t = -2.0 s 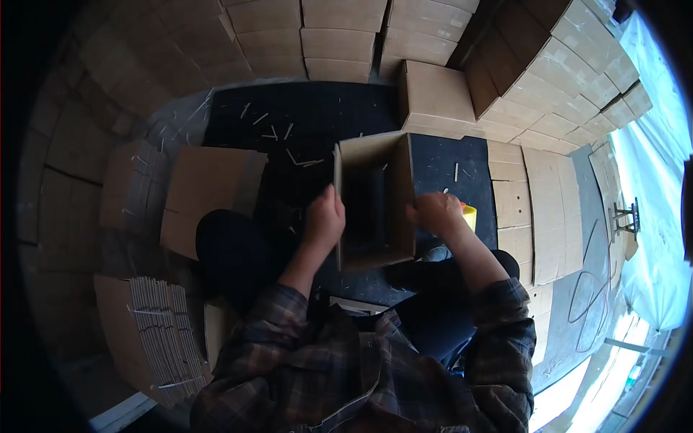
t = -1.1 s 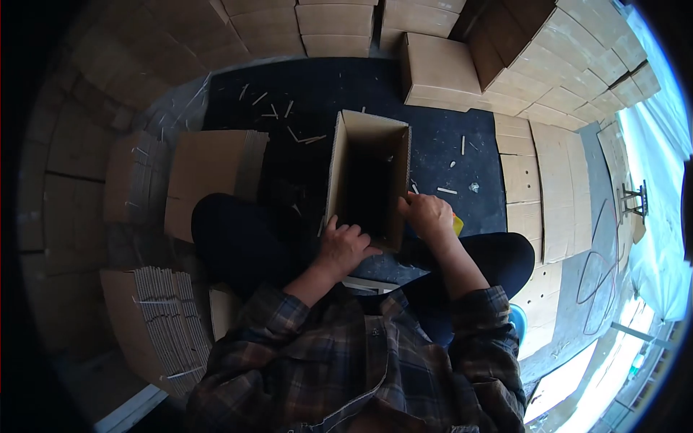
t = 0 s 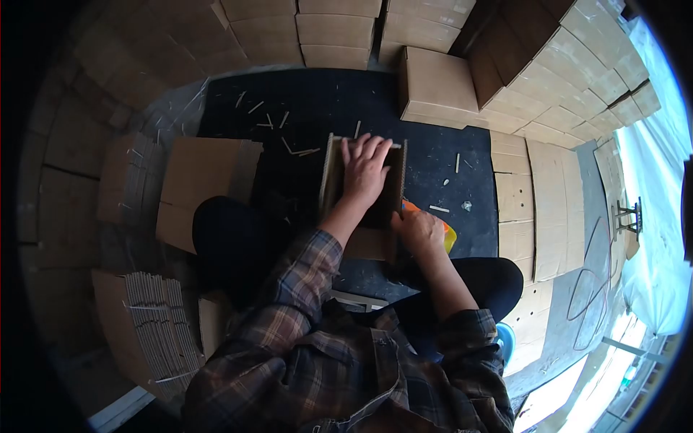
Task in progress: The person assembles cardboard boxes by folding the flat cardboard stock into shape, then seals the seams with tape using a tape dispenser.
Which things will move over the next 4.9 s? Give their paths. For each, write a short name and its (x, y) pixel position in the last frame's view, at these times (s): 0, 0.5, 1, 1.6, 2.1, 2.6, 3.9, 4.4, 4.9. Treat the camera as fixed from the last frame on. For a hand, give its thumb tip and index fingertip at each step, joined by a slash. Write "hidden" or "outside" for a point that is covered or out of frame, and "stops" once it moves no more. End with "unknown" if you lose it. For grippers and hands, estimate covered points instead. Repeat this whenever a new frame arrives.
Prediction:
brown cardboard box: (363, 199) (347, 201) (355, 203) (357, 204) (356, 204) (354, 203) (343, 206) stops
blue and orange tape dispenser: (433, 225) (421, 220) (432, 211) (429, 207) (428, 209) (425, 194) (351, 161) stops
left hand: (388, 167)/(390, 141) (385, 166)/(385, 164) (364, 175)/(367, 182) (342, 189)/(332, 163) (359, 196)/(350, 171) (356, 207)/(355, 185) (311, 153)/(326, 160) (302, 153)/(325, 160) (319, 154)/(329, 158)
right hand: (394, 215)/(401, 219) (380, 211)/(388, 218) (385, 195)/(397, 197) (376, 199)/(388, 200) (375, 201)/(385, 200) (419, 187)/(428, 175) (346, 147)/(372, 147) (346, 144)/(368, 152) (350, 143)/(371, 153)

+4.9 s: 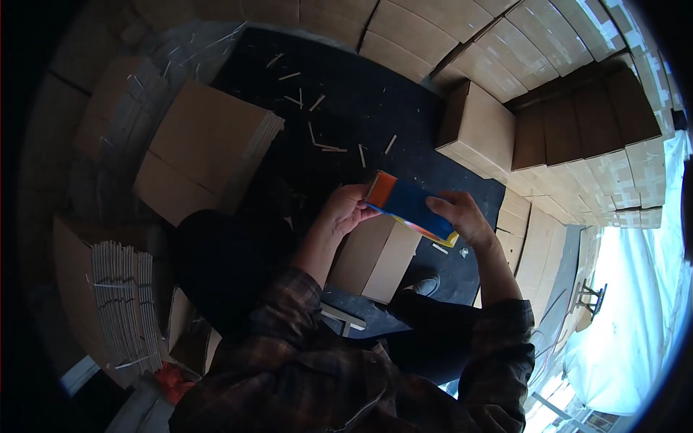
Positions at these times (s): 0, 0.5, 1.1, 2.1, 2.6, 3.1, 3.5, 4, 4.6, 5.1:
blue and orange tape dispenser: (410, 207) (408, 212) (404, 211) (415, 217) (421, 217) (467, 243) (480, 255) (453, 239) (478, 269) (443, 299)
left hand: (374, 180)/(381, 186) (355, 178)/(356, 181) (363, 188)/(360, 190) (390, 277)/(410, 250) stops
right hand: (428, 195)/(430, 201) (414, 203)/(424, 212) (403, 200)/(420, 206) (408, 197)/(424, 205) (409, 207)/(421, 209) (476, 241)/(472, 240) (488, 258)/(486, 255) (453, 228)/(455, 228) (489, 267)/(487, 269) (464, 306)/(454, 291)

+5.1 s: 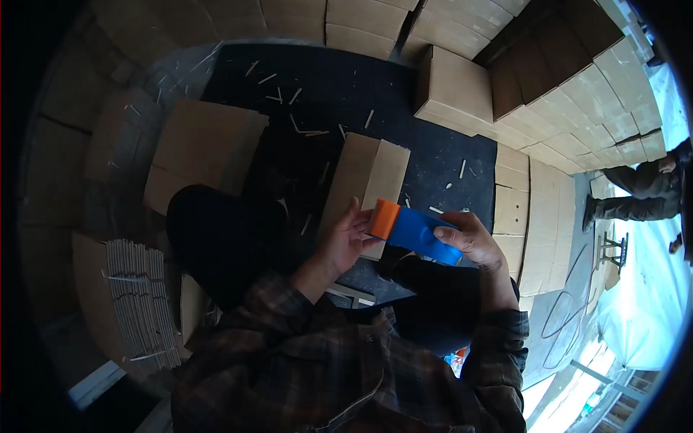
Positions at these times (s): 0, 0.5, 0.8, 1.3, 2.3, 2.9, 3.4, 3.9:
blue and orange tape dispenser: (417, 232) (402, 232) (391, 235) (388, 232) (391, 230) (416, 240) (449, 250) (421, 237)
left hand: (356, 199)/(378, 208) (312, 188)/(317, 192) (297, 191)/(300, 194) (313, 198)/(314, 201) (361, 235)/(354, 183) (359, 239)/(358, 183) stops
right hand: (436, 231)/(433, 227) (414, 228)/(418, 232) (395, 228)/(407, 234) (387, 225)/(406, 231) (388, 222)/(407, 226) (423, 239)/(430, 234) (454, 248)/(459, 247) (414, 226)/(427, 230)

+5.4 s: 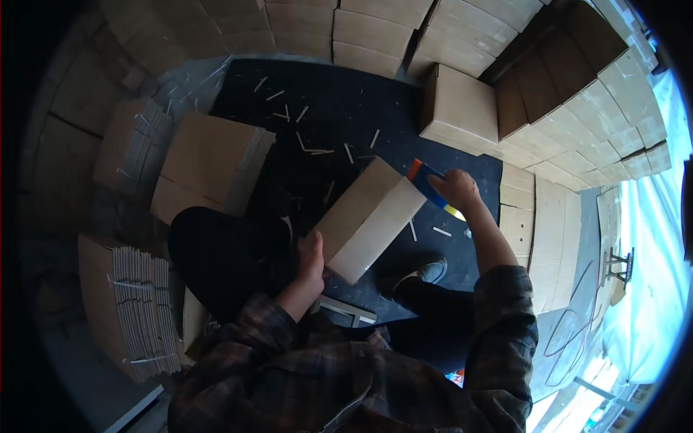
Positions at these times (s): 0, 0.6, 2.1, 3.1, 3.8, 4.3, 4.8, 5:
brown cardboard box: (363, 220) (384, 196) (378, 196) (378, 196) (370, 194) (371, 191) (381, 193) (382, 193)
blue and orange tape dispenser: (435, 188) (459, 227) (395, 197) (364, 179) (363, 179) (365, 180) (373, 183) (424, 197)
left hand: (317, 231)/(310, 235) (350, 153)/(335, 149) (322, 157)/(323, 159) (311, 160)/(313, 161) (306, 169)/(312, 167) (313, 174)/(325, 173) (337, 161)/(334, 158) (336, 165)/(334, 157)
right hand: (430, 179)/(444, 188) (460, 220)/(471, 227) (399, 190)/(411, 195) (355, 169)/(380, 177) (356, 169)/(379, 177) (353, 170)/(379, 173) (361, 178)/(386, 182) (419, 193)/(435, 196)

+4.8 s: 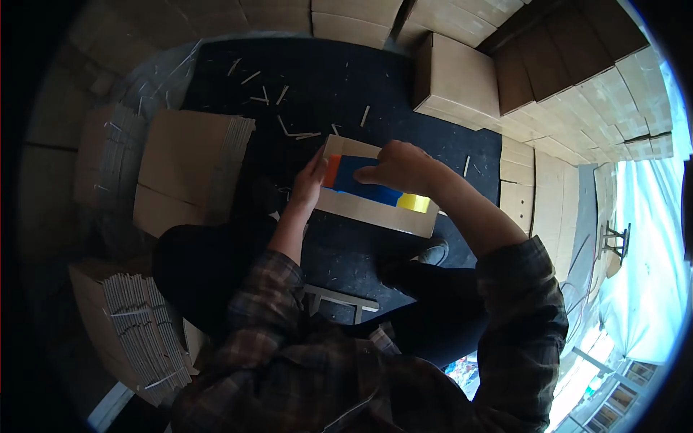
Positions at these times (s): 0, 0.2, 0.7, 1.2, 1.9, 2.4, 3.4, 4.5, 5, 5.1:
brown cardboard box: (379, 187) (379, 186) (386, 188) (390, 184) (402, 187) (396, 184) (384, 186) (489, 70) (488, 59) (487, 59)
blue and orange tape dispenser: (371, 182) (432, 197) (469, 213) (470, 211) (477, 217) (454, 204) (473, 228) (505, 154) (483, 178) (477, 194)
left hand: (326, 154)/(322, 148) (326, 158)/(322, 147) (328, 160)/(306, 143) (444, 239)/(439, 186) (439, 234)/(439, 187) (438, 233)/(439, 186) (349, 172)/(314, 150) (459, 100)/(440, 69) (461, 82)/(444, 50) (453, 87)/(437, 55)
right hand: (357, 179)/(386, 179) (427, 195)/(442, 193) (475, 210)/(480, 208) (477, 209)/(481, 203) (478, 213)/(483, 214) (451, 198)/(455, 192) (437, 217)/(434, 213) (504, 141)/(514, 129) (485, 168)/(487, 160) (480, 182)/(482, 177)

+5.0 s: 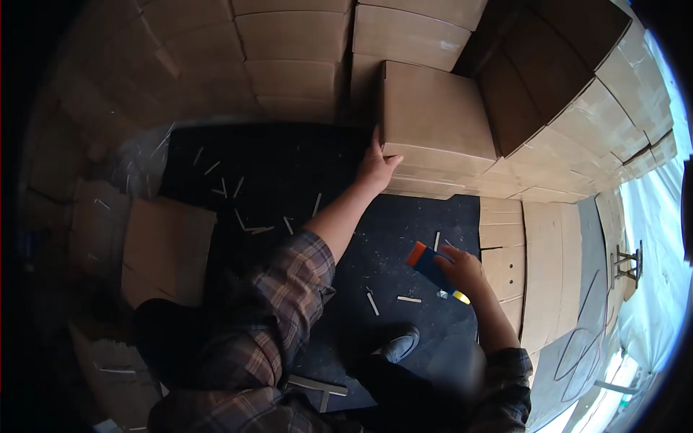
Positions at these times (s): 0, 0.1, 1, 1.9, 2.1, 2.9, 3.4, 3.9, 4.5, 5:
brown cardboard box: (435, 119) (433, 120) (409, 121) stops
blue and orange tape dispenser: (436, 270) (427, 290) (337, 346) (344, 351) (353, 345) (333, 349) (327, 349) (355, 369) (371, 375) hidden
brown cardboard box blank: (168, 251) (168, 251) (158, 261) (105, 240) (136, 210) (309, 323) (304, 318) (306, 309) (312, 305) (303, 309)
left hand: (402, 158)/(378, 123) (392, 167)/(369, 131) (147, 302)/(142, 307) (94, 245)/(99, 239) (121, 247)/(125, 247) (287, 371)/(284, 339) (274, 358)/(270, 334) (235, 310)/(234, 300) (268, 377)/(245, 351) (296, 369)/(287, 366)
right hand: (437, 259)/(443, 246) (429, 278)/(436, 268) (337, 338)/(347, 322) (341, 345)/(339, 316) (350, 337)/(347, 311) (297, 327)/(315, 319) (288, 327)/(307, 316) (314, 340)/(331, 330) (318, 344)/(333, 338) (315, 347)/(330, 344)

